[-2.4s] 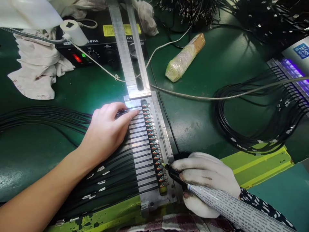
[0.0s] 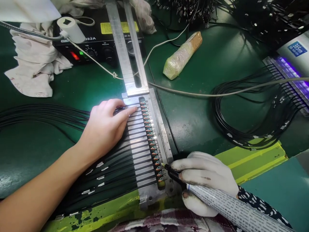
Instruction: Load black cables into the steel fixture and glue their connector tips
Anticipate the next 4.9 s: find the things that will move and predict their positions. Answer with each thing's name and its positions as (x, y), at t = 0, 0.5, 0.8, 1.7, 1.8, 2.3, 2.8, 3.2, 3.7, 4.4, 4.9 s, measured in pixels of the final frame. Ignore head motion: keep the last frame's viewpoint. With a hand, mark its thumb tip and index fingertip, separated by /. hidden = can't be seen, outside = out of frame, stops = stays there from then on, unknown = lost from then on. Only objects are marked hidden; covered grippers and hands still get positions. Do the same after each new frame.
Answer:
glue dispensing syringe: (224, 204) (225, 206) (225, 206) (228, 210) (232, 216) (227, 215) (229, 217) (228, 215) (227, 213) (237, 230) (236, 228)
right hand: (184, 190)/(180, 183) (185, 192)/(181, 187) (185, 193)/(180, 186) (192, 199)/(184, 188) (196, 204)/(186, 193) (187, 201)/(181, 192) (189, 204)/(183, 195) (188, 202)/(182, 193) (186, 200)/(181, 191) (192, 211)/(185, 202) (191, 213)/(185, 201)

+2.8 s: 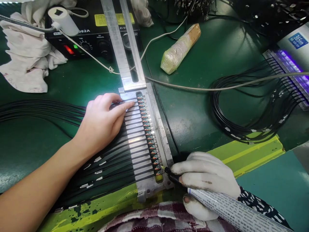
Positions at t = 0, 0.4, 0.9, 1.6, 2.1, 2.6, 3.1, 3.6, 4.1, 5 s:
glue dispensing syringe: (225, 206) (223, 204) (222, 202) (232, 218) (231, 216) (234, 219) (233, 216) (232, 215) (237, 225) (237, 225)
right hand: (185, 195)/(179, 187) (184, 193)/(179, 185) (183, 191)/(178, 183) (189, 202)/(182, 193) (188, 203)/(182, 192) (189, 205)/(183, 194) (187, 200)/(182, 193) (187, 200)/(181, 191) (193, 211)/(186, 200) (194, 211)/(186, 202)

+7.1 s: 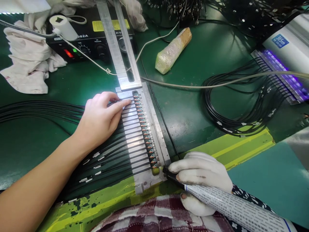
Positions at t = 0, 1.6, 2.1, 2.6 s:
glue dispensing syringe: (223, 202) (289, 92) (212, 95) (203, 32)
tape-wrapped cardboard sleeve: (173, 51) hidden hidden (164, 113)
right hand: (182, 193)/(177, 185) (304, 81)/(269, 76) (204, 94)/(171, 92) (192, 53)/(170, 65)

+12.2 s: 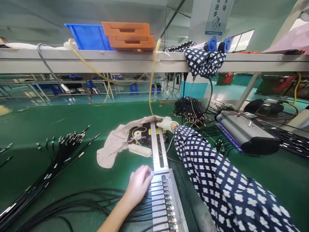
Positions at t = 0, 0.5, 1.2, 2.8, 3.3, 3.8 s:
bundle of looped black cables: (87, 205) outside outside hidden hidden (68, 224)
left hand: (152, 175)/(152, 175) (102, 217)/(103, 204) outside/(90, 231) unknown

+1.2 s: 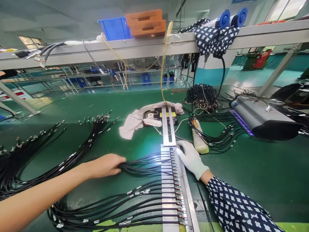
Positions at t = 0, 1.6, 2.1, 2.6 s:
bundle of looped black cables: (106, 190) hidden hidden (107, 163)

